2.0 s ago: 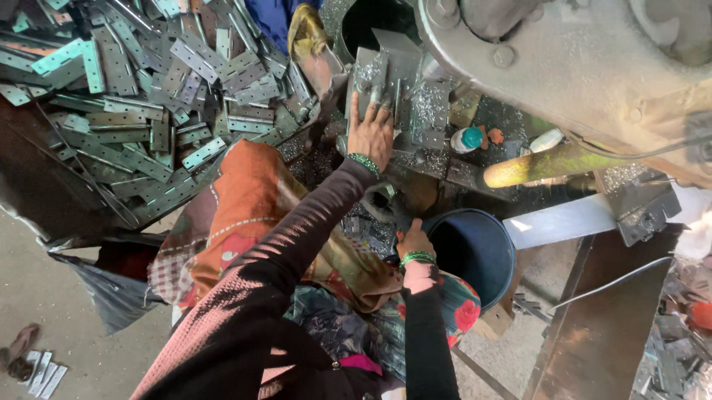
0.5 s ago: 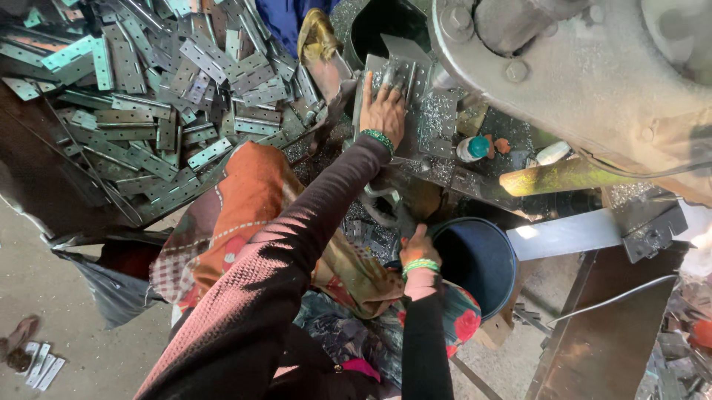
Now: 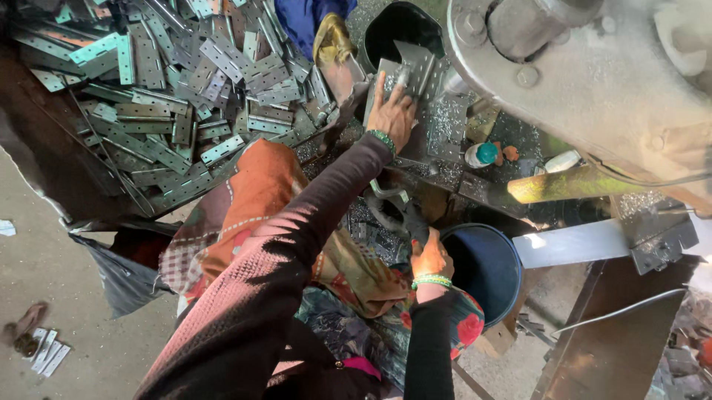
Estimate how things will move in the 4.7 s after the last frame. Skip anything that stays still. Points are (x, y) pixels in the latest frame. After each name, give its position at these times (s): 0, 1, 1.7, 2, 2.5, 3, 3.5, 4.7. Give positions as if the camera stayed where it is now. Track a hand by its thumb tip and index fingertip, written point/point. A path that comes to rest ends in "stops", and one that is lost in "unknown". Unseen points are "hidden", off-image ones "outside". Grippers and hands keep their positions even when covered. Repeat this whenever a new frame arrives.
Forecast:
steel hinge with holes: hidden hidden hidden hidden hidden hidden (313, 100) (407, 121)
left hand: (408, 116)/(413, 100) (318, 97)/(313, 87) (274, 96)/(257, 84) (268, 95)/(259, 79) (278, 98)/(275, 93) (278, 98)/(275, 101) (318, 118)/(310, 110) (403, 149)/(403, 126)
right hand: (415, 243)/(430, 232) (408, 249)/(426, 241) (405, 249)/(423, 240) (405, 249)/(424, 241) (405, 249)/(422, 242) (402, 245)/(419, 238) (395, 239)/(416, 232) (401, 239)/(421, 232)

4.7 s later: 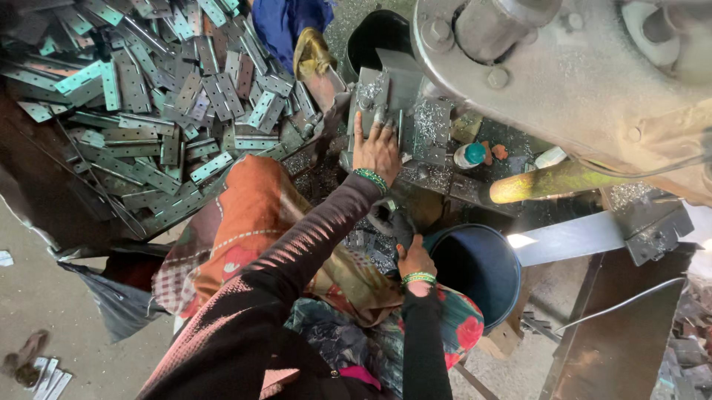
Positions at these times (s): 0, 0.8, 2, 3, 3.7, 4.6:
steel hinge with holes: (394, 127) (393, 126) (397, 102) (392, 151) (405, 137) (394, 121)
left hand: (393, 154)/(390, 132) (389, 155)/(389, 129) (389, 131)/(392, 115) (380, 172)/(392, 159) (398, 170)/(402, 149) (389, 144)/(390, 122)
right hand: (398, 244)/(417, 236) (404, 248)/(420, 239) (404, 245)/(419, 234) (399, 241)/(416, 232) (395, 241)/(412, 232) (413, 241)/(429, 233)

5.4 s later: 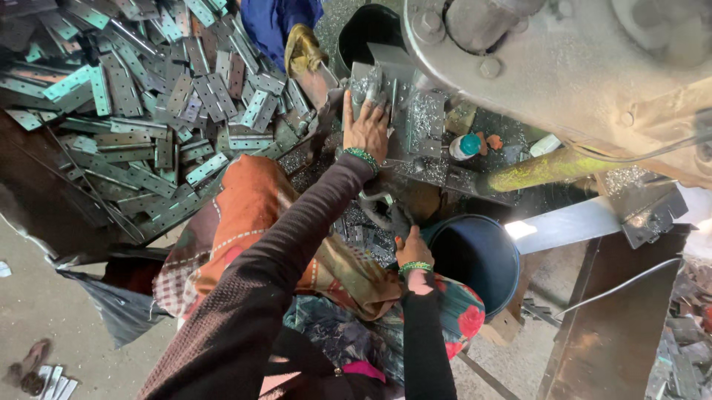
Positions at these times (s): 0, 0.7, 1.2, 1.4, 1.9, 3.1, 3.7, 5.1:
steel hinge with holes: (388, 102) (391, 98) (394, 89) (393, 88) hidden hidden hidden hidden
steel hinge with holes: hidden hidden hidden hidden hidden (278, 110) (384, 137) (392, 108)
left hand: (384, 129)/(387, 105) (384, 139)/(386, 114) (388, 123)/(385, 102) (388, 135)/(389, 117) (387, 138)/(393, 116) (279, 118)/(270, 110) (376, 159)/(371, 133) (387, 135)/(389, 112)

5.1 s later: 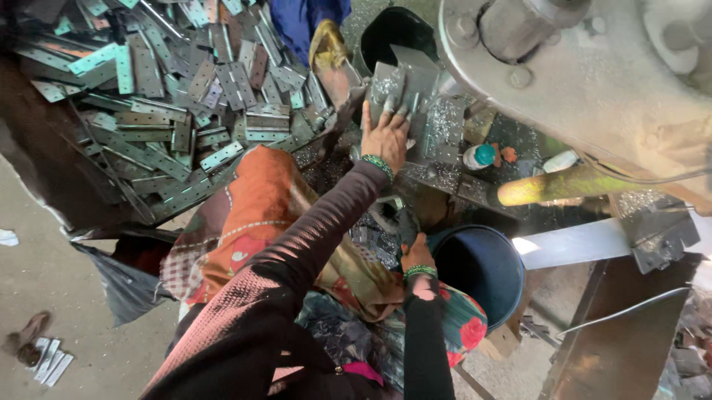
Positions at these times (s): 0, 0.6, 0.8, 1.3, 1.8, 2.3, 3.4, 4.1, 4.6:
steel hinge with holes: (409, 113) (409, 103) (409, 105) (408, 101) (413, 90) (401, 150) (402, 126) (404, 125) (405, 116)
left hand: (401, 139)/(406, 117) (402, 130)/(407, 110) (400, 135)/(404, 115) (402, 127)/(406, 108) (410, 114)/(410, 94) (389, 170)/(398, 156) (400, 150)/(400, 131) (399, 152)/(402, 132) (399, 140)/(403, 119)

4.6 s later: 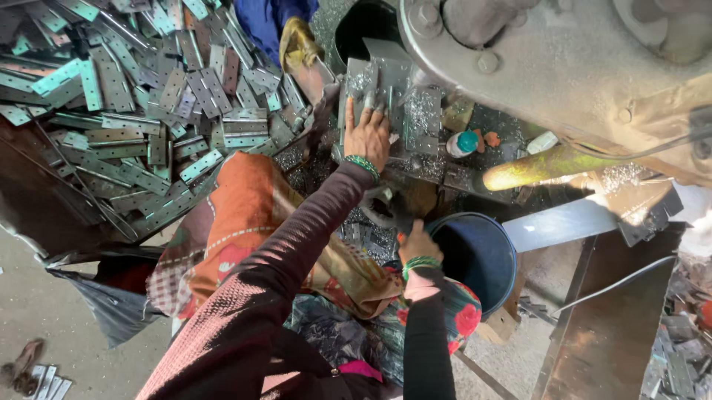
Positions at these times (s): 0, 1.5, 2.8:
steel hinge with holes: (385, 108) (392, 85) hidden
machine lever with black grip: (402, 214) (405, 216) (390, 231)
left hand: (381, 133)/(384, 111) (383, 126)/(386, 111) (267, 117)/(273, 111)
right hand: (404, 237)/(417, 228) (405, 238)/(421, 226) (388, 243)/(402, 234)

